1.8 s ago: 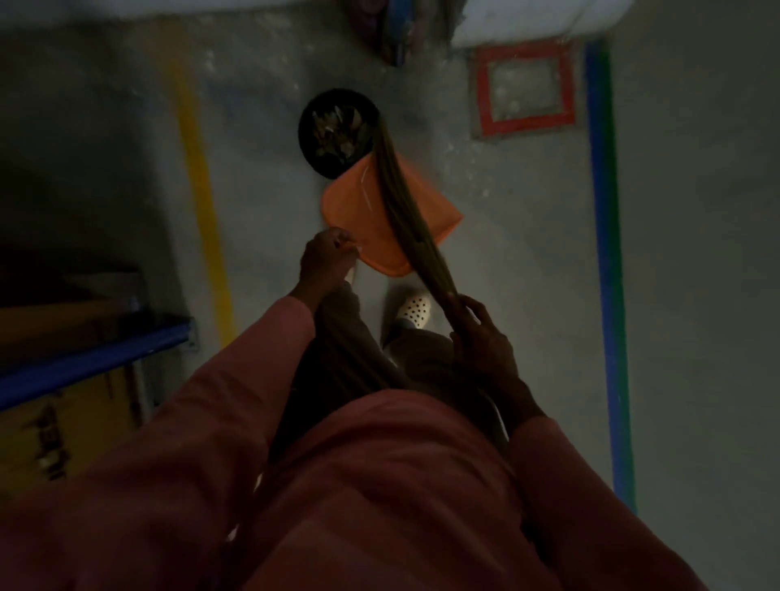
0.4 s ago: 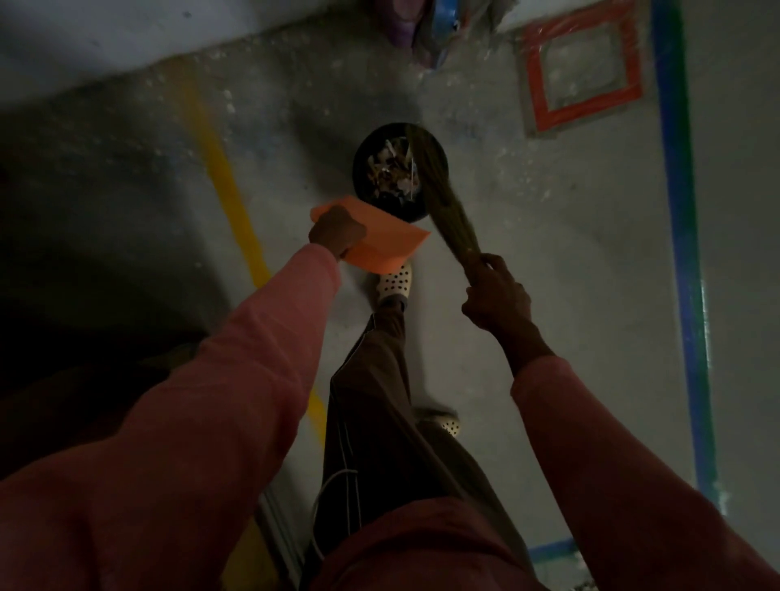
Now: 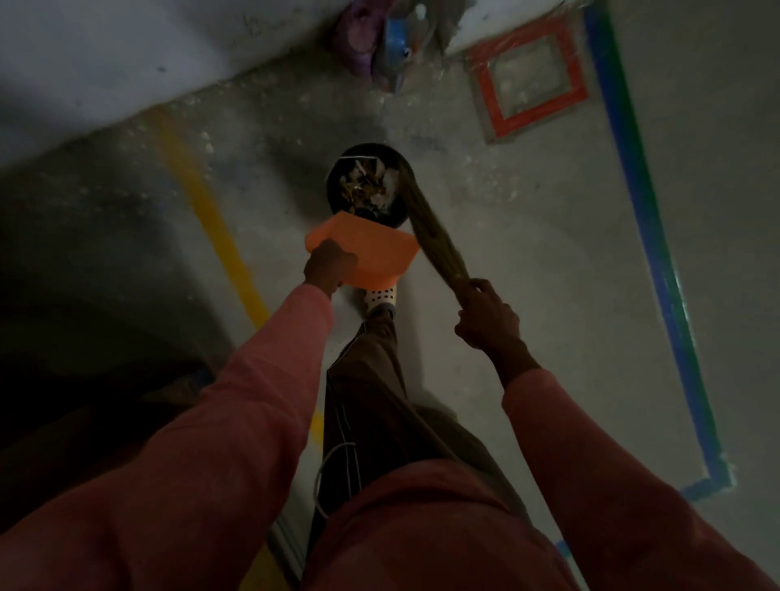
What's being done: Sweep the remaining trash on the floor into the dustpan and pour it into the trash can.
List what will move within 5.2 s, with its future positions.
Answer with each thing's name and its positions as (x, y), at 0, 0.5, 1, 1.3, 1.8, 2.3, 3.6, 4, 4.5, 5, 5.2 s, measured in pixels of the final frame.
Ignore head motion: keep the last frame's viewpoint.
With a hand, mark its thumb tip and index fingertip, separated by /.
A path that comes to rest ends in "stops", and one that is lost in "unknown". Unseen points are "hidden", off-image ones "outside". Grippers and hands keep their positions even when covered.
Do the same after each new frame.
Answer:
orange plastic dustpan: (366, 250) (530, 337) (687, 580) outside outside (637, 575) (640, 555) (648, 584) outside outside outside
grass broom with green handle: (444, 253) (593, 358) outside outside outside outside (642, 587) outside outside outside outside
bunch of crumpled paper and plastic trash: hidden (642, 566) (642, 566) (642, 566) (642, 566) (642, 566) (649, 571) (648, 572) outside outside outside
blue and white crumpled paper ball: hidden hidden hidden hidden hidden hidden (674, 568) (672, 568) outside outside outside
left hand: (353, 260)/(336, 260) (506, 360)/(495, 352) (650, 569)/(648, 556) outside outside (626, 572)/(626, 565) (635, 549)/(639, 547) (641, 574)/(646, 570) outside outside outside
right hand: (462, 320)/(458, 283) (562, 437)/(588, 396) outside outside outside outside outside outside outside outside outside

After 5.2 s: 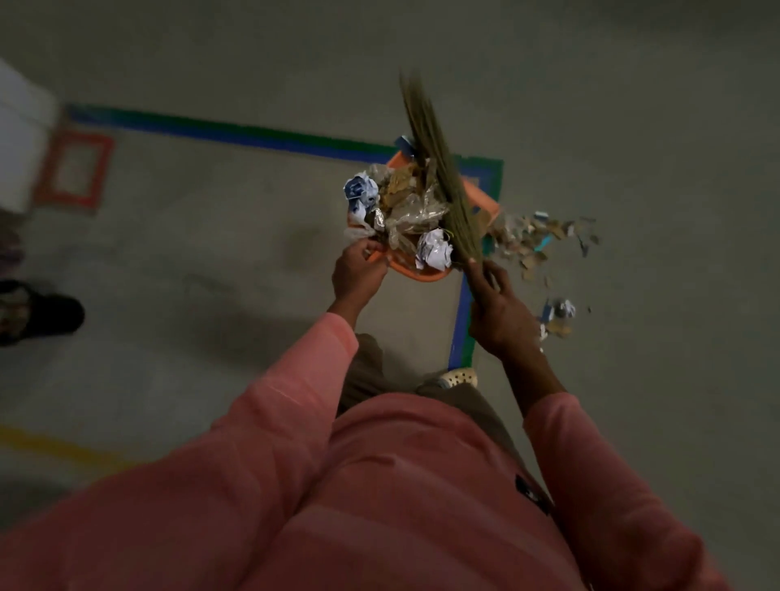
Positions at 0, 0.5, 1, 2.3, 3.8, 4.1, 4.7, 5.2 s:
orange plastic dustpan: (417, 219) (172, 199) outside outside outside outside outside outside
grass broom with green handle: (453, 207) (184, 176) outside outside outside outside outside outside
bunch of crumpled paper and plastic trash: (407, 214) (190, 209) (21, 277) (4, 327) (8, 317) stops
blue and white crumpled paper ball: (360, 191) (177, 223) (52, 322) (49, 354) (6, 346) stops
left hand: (392, 255)/(385, 253) (173, 253)/(170, 255) (2, 302)/(10, 305) outside outside outside outside outside
right hand: (479, 314)/(471, 266) (268, 249)/(233, 211) (86, 241)/(31, 235) outside outside outside outside outside

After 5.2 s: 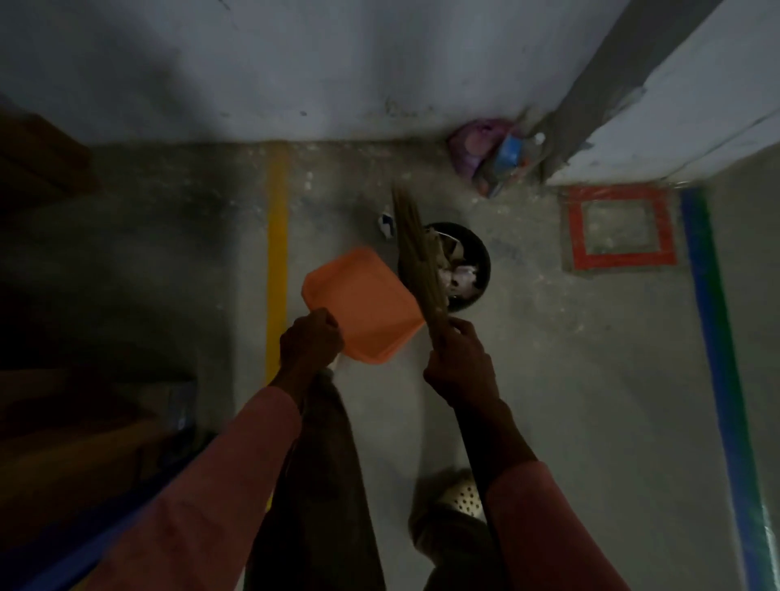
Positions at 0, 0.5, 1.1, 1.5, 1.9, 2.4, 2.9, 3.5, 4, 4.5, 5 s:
orange plastic dustpan: (362, 305) (325, 237) (342, 216) (346, 205) (361, 240) (392, 284) (316, 339) (356, 332) (355, 328) (339, 314) (398, 281)
grass broom with green handle: (427, 283) (382, 228) (362, 236) (354, 231) (386, 283) (447, 340) (458, 418) (400, 376) (399, 346) (373, 352) (458, 331)
blue and white crumpled paper ball: (386, 225) (386, 225) (369, 213) (379, 223) (392, 236) (446, 260) stops
printed brown cardboard scrap: hidden hidden (412, 313) (412, 313) (412, 313) (412, 313) (412, 313) (398, 318) (383, 324) (346, 311) (413, 273)
left hand: (337, 335)/(337, 330) (307, 250)/(306, 247) (325, 232)/(323, 230) (324, 225)/(322, 222) (335, 262)/(331, 259) (371, 288)/(363, 276) (286, 351)/(287, 347) (331, 341)/(331, 338) (330, 337)/(328, 334) (306, 338)/(308, 333) (385, 276)/(378, 267)
right hand: (434, 357)/(433, 309) (365, 260)/(381, 243) (346, 279)/(359, 253) (335, 302)/(351, 264) (357, 376)/(378, 333) (404, 417)/(432, 380) (422, 480)/(449, 447) (394, 432)/(404, 399) (400, 396)/(404, 365) (372, 443)/(380, 399) (426, 419)/(451, 378)

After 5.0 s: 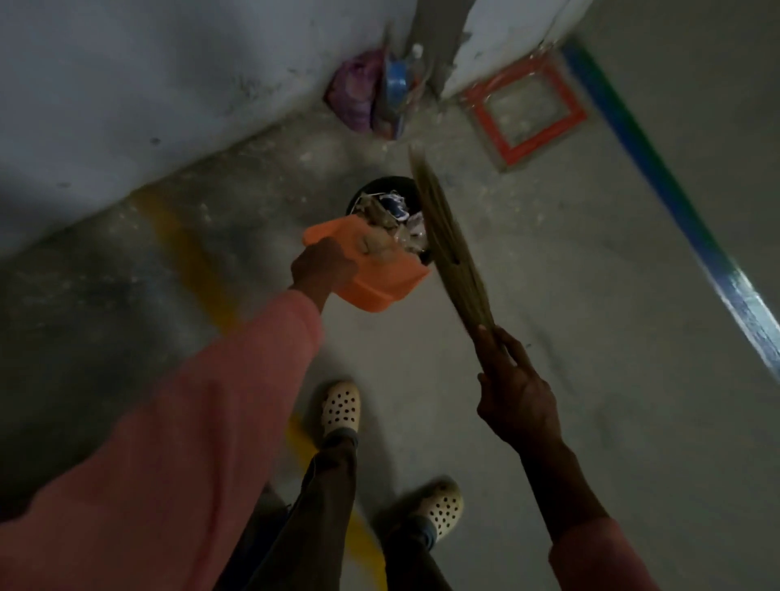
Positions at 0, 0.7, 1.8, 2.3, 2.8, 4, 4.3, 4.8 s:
orange plastic dustpan: (368, 262) (399, 343) outside outside outside outside outside outside
grass broom with green handle: (461, 278) (526, 346) outside outside outside outside outside outside
printed brown cardboard scrap: (378, 245) (408, 215) hidden hidden hidden hidden hidden hidden
left hand: (352, 264)/(338, 259) (355, 367)/(343, 357) outside outside outside outside outside outside
right hand: (479, 382)/(481, 328) (518, 469)/(535, 398) outside outside outside outside outside outside

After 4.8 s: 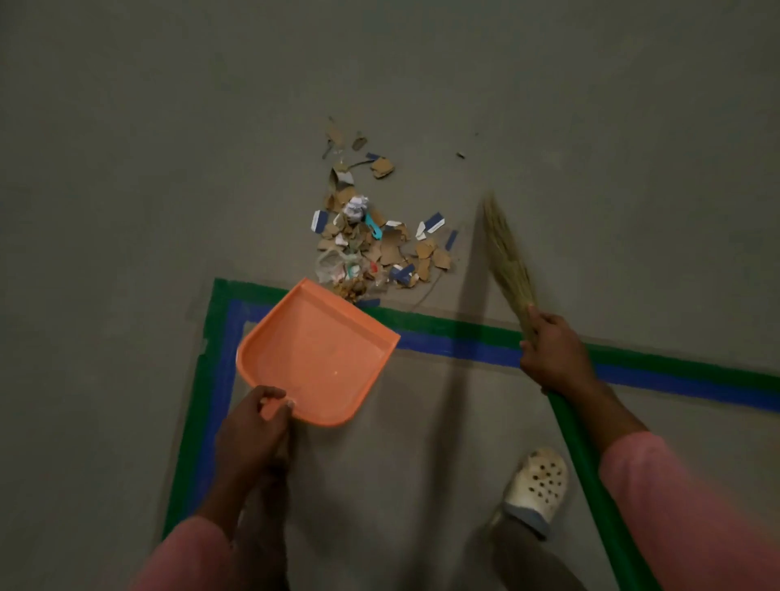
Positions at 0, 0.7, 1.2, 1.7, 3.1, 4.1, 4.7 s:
orange plastic dustpan: (317, 353) (259, 320) (287, 287) (227, 332) (309, 283) hidden hidden
grass broom with green handle: (516, 286) (419, 307) (369, 292) (373, 288) (359, 305) hidden hidden
pile of cardboard scraps: (368, 244) (368, 244) (333, 248) (302, 250) (305, 273) hidden hidden
left hand: (293, 400)/(282, 397) (224, 348)/(221, 341) (251, 316)/(248, 308) (182, 373)/(178, 364) (271, 322)/(265, 310) unknown
right hand: (523, 345)/(534, 307) (412, 388)/(422, 346) (377, 360)/(379, 321) (381, 366)/(381, 323) (380, 417)/(377, 361) unknown

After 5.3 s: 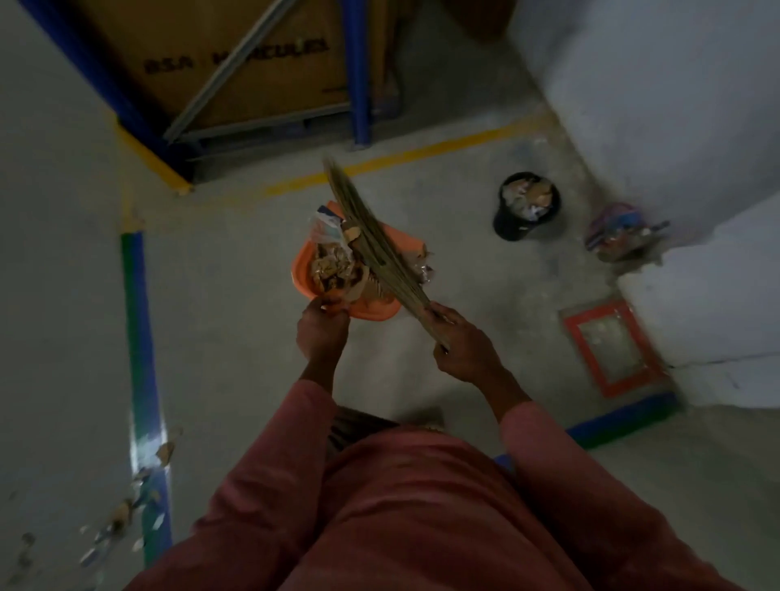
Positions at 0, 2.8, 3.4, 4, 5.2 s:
orange plastic dustpan: (356, 264) hidden hidden (556, 218) (568, 250)
grass broom with green handle: (390, 268) hidden (590, 166) (607, 186) (595, 208)
pile of cardboard scraps: (340, 262) hidden (530, 196) stops

